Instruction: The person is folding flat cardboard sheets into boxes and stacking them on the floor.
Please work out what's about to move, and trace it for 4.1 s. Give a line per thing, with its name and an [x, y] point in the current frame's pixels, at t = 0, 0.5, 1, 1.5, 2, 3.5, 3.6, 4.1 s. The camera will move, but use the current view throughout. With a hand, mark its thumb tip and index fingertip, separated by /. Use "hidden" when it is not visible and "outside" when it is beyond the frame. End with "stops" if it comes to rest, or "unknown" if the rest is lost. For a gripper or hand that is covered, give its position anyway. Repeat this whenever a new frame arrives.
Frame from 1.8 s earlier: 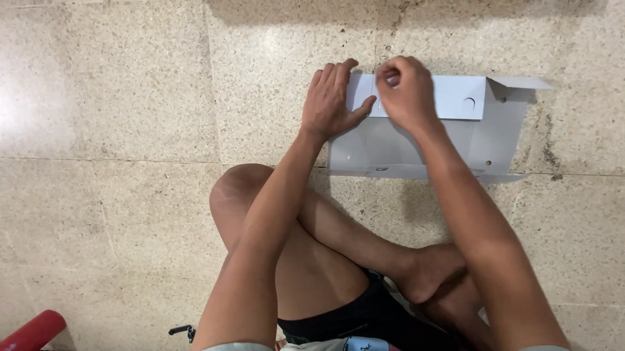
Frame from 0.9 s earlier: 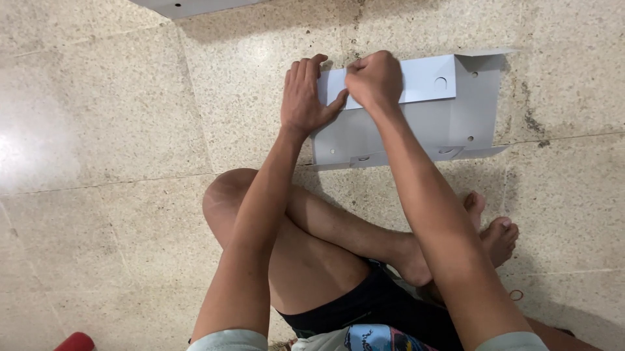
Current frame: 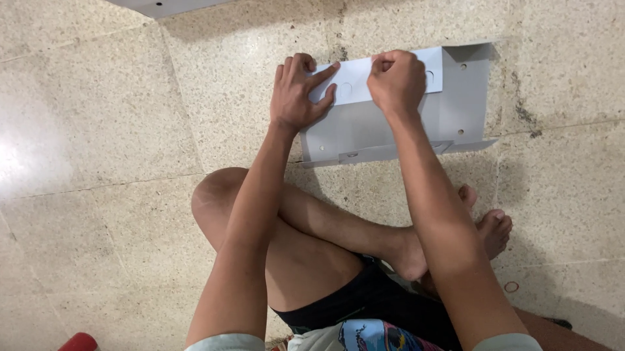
white and grey folding cardboard box: [393, 107] [391, 107] [392, 109] [392, 110] [394, 110] [377, 106] [384, 101] [392, 99]
left hand: [334, 85]/[336, 63] [333, 86]/[335, 64] [333, 87]/[336, 66] [336, 86]/[338, 67] [338, 90]/[336, 66] [334, 141]/[322, 101] [331, 178]/[330, 140] [320, 143]/[310, 127]
right hand: [377, 63]/[372, 64] [419, 57]/[415, 56] [451, 50]/[446, 49] [457, 53]/[453, 55] [498, 54]/[481, 52] [434, 118]/[495, 17] [453, 196]/[464, 105] [468, 155]/[475, 150]

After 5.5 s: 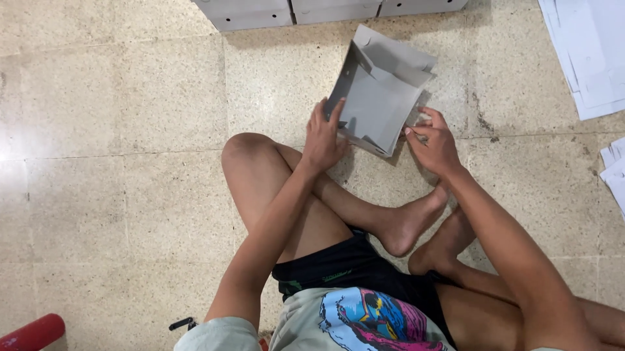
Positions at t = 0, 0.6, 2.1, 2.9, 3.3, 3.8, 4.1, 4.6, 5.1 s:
white and grey folding cardboard box: [379, 96] [379, 80] [344, 81] [342, 76] [340, 76] [340, 93] [336, 93] [331, 89] [362, 94]
left hand: [345, 140]/[342, 98] [332, 125]/[340, 102] [367, 137]/[370, 124] [369, 133]/[368, 130] [362, 128]/[364, 134] [365, 128]/[364, 126] [363, 127]/[364, 123] [359, 126]/[363, 125] [350, 153]/[350, 149]
right hand: [407, 130]/[406, 127] [414, 99]/[447, 20] [378, 125]/[378, 134] [380, 126]/[378, 129] [370, 121]/[372, 127] [377, 131]/[375, 135] [373, 129]/[372, 128] [370, 136]/[361, 125] [410, 122]/[438, 69]

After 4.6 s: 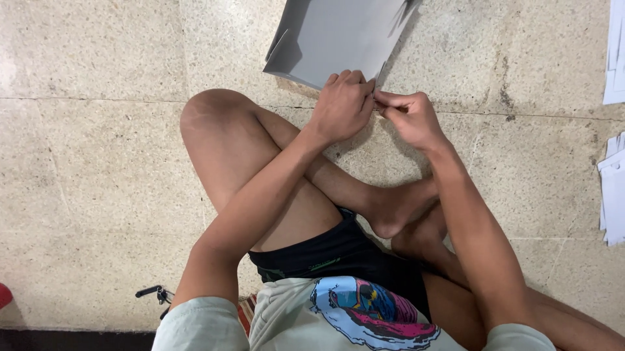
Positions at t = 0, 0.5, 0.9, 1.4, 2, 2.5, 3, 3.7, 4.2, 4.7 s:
white and grey folding cardboard box: [338, 37] [377, 48] [344, 40] [356, 41] [361, 32] [348, 37] [354, 32] [355, 32] [354, 36] [346, 37]
left hand: [369, 95]/[372, 92] [352, 128]/[353, 123] [362, 101]/[369, 85] [374, 100]/[381, 58] [420, 56]/[427, 47] [394, 69]/[409, 67] [412, 71]/[414, 64] [412, 69]/[414, 69] [414, 82]/[413, 78] [396, 77]/[395, 85]
right hand: [381, 110]/[371, 94] [429, 93]/[486, 27] [392, 98]/[403, 77] [399, 104]/[441, 74] [403, 97]/[448, 73] [394, 93]/[437, 69] [400, 95]/[439, 70] [402, 94]/[433, 68] [400, 96]/[430, 71] [396, 99]/[395, 94]

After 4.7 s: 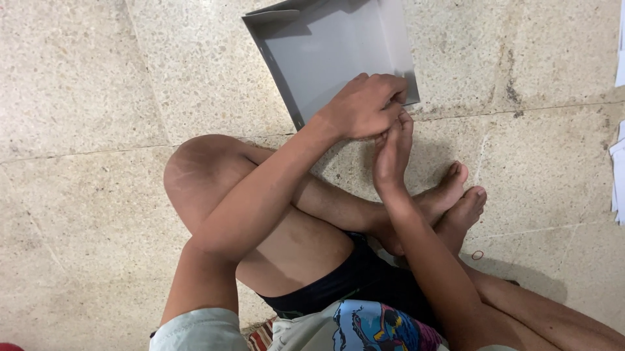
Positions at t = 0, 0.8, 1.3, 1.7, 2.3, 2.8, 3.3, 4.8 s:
white and grey folding cardboard box: [332, 57] [329, 53] [328, 57] [326, 57] [328, 60] [330, 62] [329, 58] [371, 59]
left hand: [394, 103]/[394, 111] [403, 92]/[400, 100] [401, 92]/[391, 104] [400, 91]/[398, 101] [385, 89]/[399, 102] [397, 100]/[399, 106] [398, 96]/[405, 92] [404, 108]/[397, 86]
right hand: [395, 118]/[393, 109] [406, 107]/[396, 108] [406, 107]/[402, 116] [405, 107]/[404, 111] [403, 106]/[400, 110] [402, 110]/[401, 120] [408, 111]/[402, 106] [446, 98]/[472, 71]

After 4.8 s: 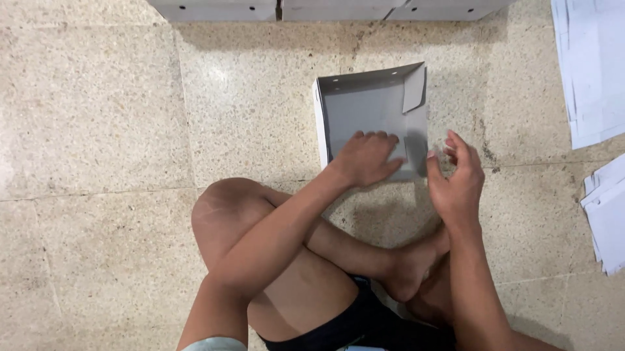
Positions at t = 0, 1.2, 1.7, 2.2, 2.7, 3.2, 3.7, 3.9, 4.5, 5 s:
left hand: [401, 160]/[393, 144] [418, 189]/[383, 184] [412, 173]/[394, 166] [408, 169]/[399, 167] [406, 170]/[396, 173] [396, 166]/[397, 168] [394, 166]/[394, 165] [394, 165]/[394, 166] [393, 167]/[394, 164] [389, 168]/[391, 166]
right hand: [434, 153]/[452, 133] [415, 161]/[400, 163] [412, 163]/[402, 169] [413, 162]/[405, 179] [414, 158]/[402, 170] [415, 162]/[404, 166] [407, 167]/[402, 165] [403, 168]/[401, 177] [405, 167]/[403, 170] [405, 169]/[406, 170]

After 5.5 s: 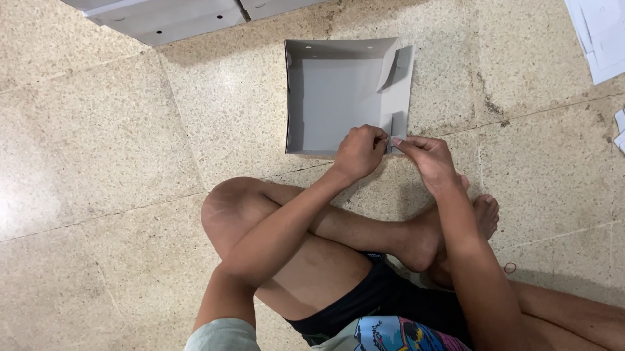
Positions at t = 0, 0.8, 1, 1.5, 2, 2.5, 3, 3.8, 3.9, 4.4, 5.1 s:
white and grey folding cardboard box: [347, 98] [338, 97] [335, 96] [328, 102] [338, 112] [336, 113] [336, 116] [336, 126] [335, 128] [334, 128] [341, 115]
left hand: [383, 143]/[386, 142] [381, 138]/[381, 131] [381, 139]/[381, 130] [386, 120]/[357, 75] [401, 138]/[392, 125] [387, 125]/[397, 114] [389, 121]/[399, 116] [390, 130]/[401, 124] [391, 133]/[402, 126] [389, 128]/[402, 118] [391, 147]/[404, 131]
right hand: [395, 140]/[395, 139] [397, 139]/[395, 136] [392, 142]/[388, 138] [387, 150]/[378, 155] [405, 126]/[398, 119] [405, 125]/[402, 126] [407, 130]/[404, 131] [403, 130]/[402, 138] [403, 135]/[403, 142] [404, 126]/[405, 128] [395, 139]/[398, 126]

